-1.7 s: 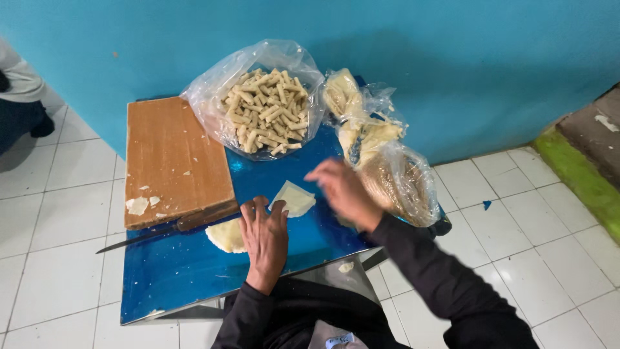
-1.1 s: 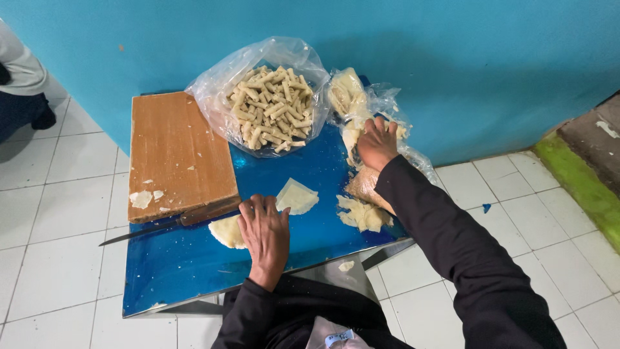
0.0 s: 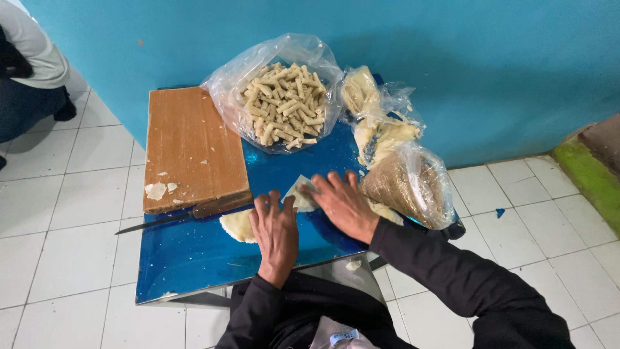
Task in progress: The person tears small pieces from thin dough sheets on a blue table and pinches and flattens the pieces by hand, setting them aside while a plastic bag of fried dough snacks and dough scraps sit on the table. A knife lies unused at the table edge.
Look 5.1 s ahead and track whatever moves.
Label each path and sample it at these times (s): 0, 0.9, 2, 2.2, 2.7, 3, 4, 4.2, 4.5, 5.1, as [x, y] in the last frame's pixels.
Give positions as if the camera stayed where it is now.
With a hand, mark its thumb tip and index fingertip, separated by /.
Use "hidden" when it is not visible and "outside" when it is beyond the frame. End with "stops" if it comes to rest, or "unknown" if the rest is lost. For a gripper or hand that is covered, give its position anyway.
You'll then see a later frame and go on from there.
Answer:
left hand: [294, 210]/[291, 198] [294, 210]/[281, 202] [287, 208]/[285, 205] [292, 208]/[282, 200] [290, 200]/[288, 202] [295, 203]/[294, 198] [298, 205]/[300, 196] [298, 208]/[300, 197] [298, 204]/[302, 198] [299, 195]/[300, 193]
right hand: [325, 197]/[303, 185] [433, 130]/[397, 126] [426, 198]/[425, 198] [423, 203]/[426, 202] [364, 178]/[367, 179] [305, 198]/[303, 196] [325, 203]/[326, 193] [325, 200]/[326, 196] [319, 204]/[313, 198] [310, 196]/[306, 195]

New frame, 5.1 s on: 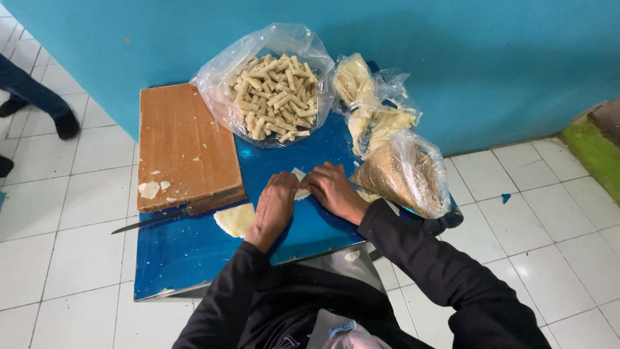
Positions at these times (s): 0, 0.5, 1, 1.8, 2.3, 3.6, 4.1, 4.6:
thin dough wrapper: hidden hidden hidden hidden [300, 188] [308, 182] [293, 206] [295, 205]
left hand: [296, 188]/[297, 186] [298, 188]/[296, 188] [296, 183]/[293, 186] [288, 194]/[283, 184] [288, 195]/[281, 190] [299, 182]/[289, 169] [275, 215]/[265, 195] [278, 211]/[267, 190]
right hand: [307, 189]/[303, 188] [307, 195]/[305, 191] [305, 190]/[304, 184] [313, 191]/[304, 181] [318, 171]/[291, 150] [436, 180]/[429, 178] [436, 179]/[431, 185] [365, 171]/[374, 169]

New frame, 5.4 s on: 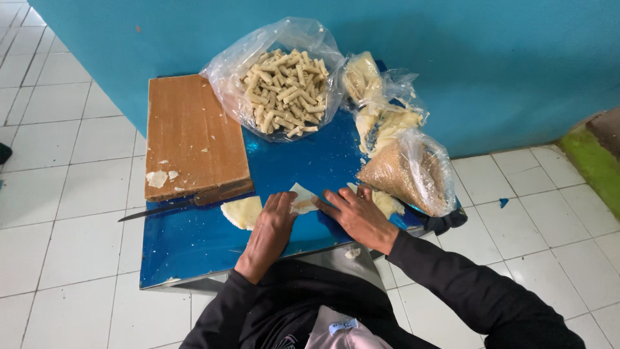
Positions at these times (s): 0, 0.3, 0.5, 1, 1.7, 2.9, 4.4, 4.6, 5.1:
thin dough wrapper: [303, 199] [304, 198] [301, 197] [297, 195] [297, 193] [296, 191] [287, 177] [289, 181] hidden
stack of pale yellow dough sheets: [242, 212] [242, 212] [242, 212] [242, 212] [242, 212] [242, 212] [247, 214] [251, 212] [268, 196]
left hand: [295, 215]/[295, 197] [292, 208]/[294, 197] [292, 209]/[297, 202] [295, 203]/[295, 201] [297, 205]/[295, 204] [293, 197]/[293, 189] [246, 216]/[228, 211] [248, 214]/[237, 211] [259, 198]/[255, 190]
right hand: [341, 212]/[317, 201] [339, 216]/[325, 206] [315, 212]/[312, 197] [305, 202]/[307, 199] [301, 208]/[303, 206] [303, 198]/[303, 193] [297, 182]/[290, 174] [293, 182]/[290, 176] [274, 196]/[275, 186]

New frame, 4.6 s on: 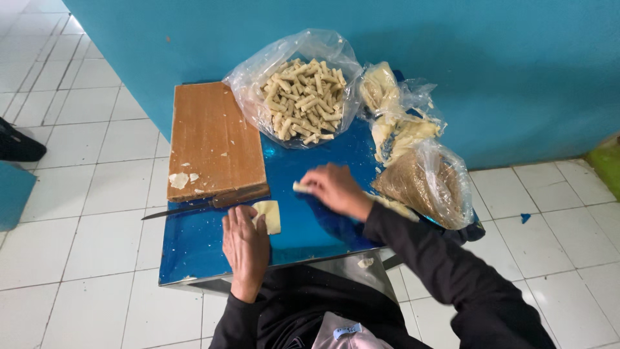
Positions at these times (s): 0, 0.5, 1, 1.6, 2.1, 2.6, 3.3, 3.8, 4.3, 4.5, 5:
stack of pale yellow dough sheets: [265, 216] [283, 201] [296, 205] [285, 207] [292, 204] [302, 213] [297, 217] [280, 221] [271, 220] [272, 221] [280, 221]
thin dough wrapper: hidden hidden hidden hidden hidden hidden [316, 213] [336, 182] [314, 169] [315, 199] [317, 201]
left hand: [262, 218]/[252, 215] [274, 203]/[270, 195] [296, 205]/[292, 204] [264, 208]/[280, 203] [279, 209]/[290, 210] [295, 212]/[298, 212] [286, 212]/[292, 216] [263, 212]/[274, 218] [268, 214]/[257, 200] stops
right hand: [307, 188]/[304, 182] [288, 201]/[290, 192] [308, 201]/[306, 203] [315, 206]/[315, 194] [300, 212]/[300, 209] [315, 208]/[307, 212] [330, 202]/[325, 203] [344, 171]/[341, 171] [325, 177]/[323, 176] [327, 208]/[323, 202] [315, 222]/[313, 209]

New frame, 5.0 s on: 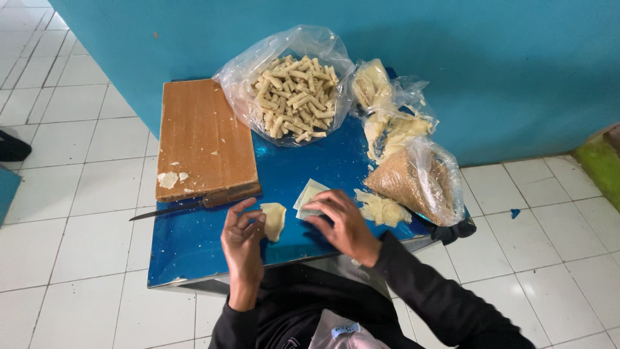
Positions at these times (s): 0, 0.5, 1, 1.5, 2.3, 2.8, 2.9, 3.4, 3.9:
stack of pale yellow dough sheets: [272, 220] [287, 222] [297, 222] [283, 219] [277, 220] [296, 218] [278, 216] [292, 220] [314, 210]
thin dough wrapper: hidden hidden hidden [330, 206] [315, 208] [321, 208] [318, 209] [355, 214] [382, 208]
left hand: [263, 216]/[253, 199] [283, 218]/[274, 204] [294, 217]/[288, 214] [262, 214]/[262, 213] [270, 218]/[260, 212] [289, 227]/[273, 197] [273, 224]/[259, 195] [285, 220]/[273, 196] [304, 212]/[290, 195]
right hand: [308, 220]/[306, 208] [298, 214]/[295, 212] [300, 217]/[298, 217] [346, 199]/[339, 196] [331, 205]/[321, 195] [322, 211]/[321, 204] [330, 206]/[327, 193] [359, 201]/[358, 199] [317, 207]/[322, 195]

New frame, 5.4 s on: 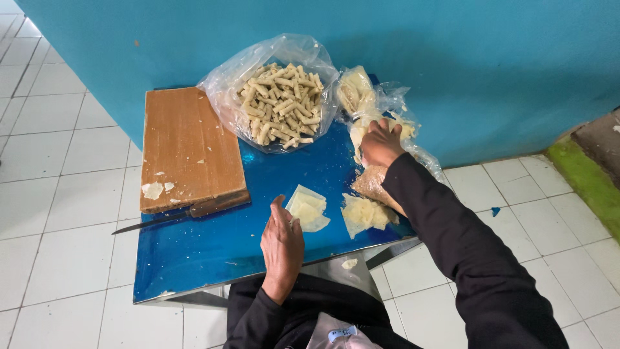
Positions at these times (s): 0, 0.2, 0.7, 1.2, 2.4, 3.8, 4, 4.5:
left hand: [294, 222]/[280, 197] [294, 222]/[280, 196] [296, 222]/[281, 198] [296, 223]/[282, 199] [286, 222]/[273, 198] [300, 228]/[300, 204] [300, 223]/[300, 204] [300, 223]/[303, 216]
right hand: [369, 162]/[372, 153] [363, 157]/[349, 166] [332, 211]/[303, 202] [330, 208]/[295, 201] [424, 203]/[424, 205] [340, 235]/[324, 227] [334, 221]/[330, 212] [320, 229]/[313, 221]

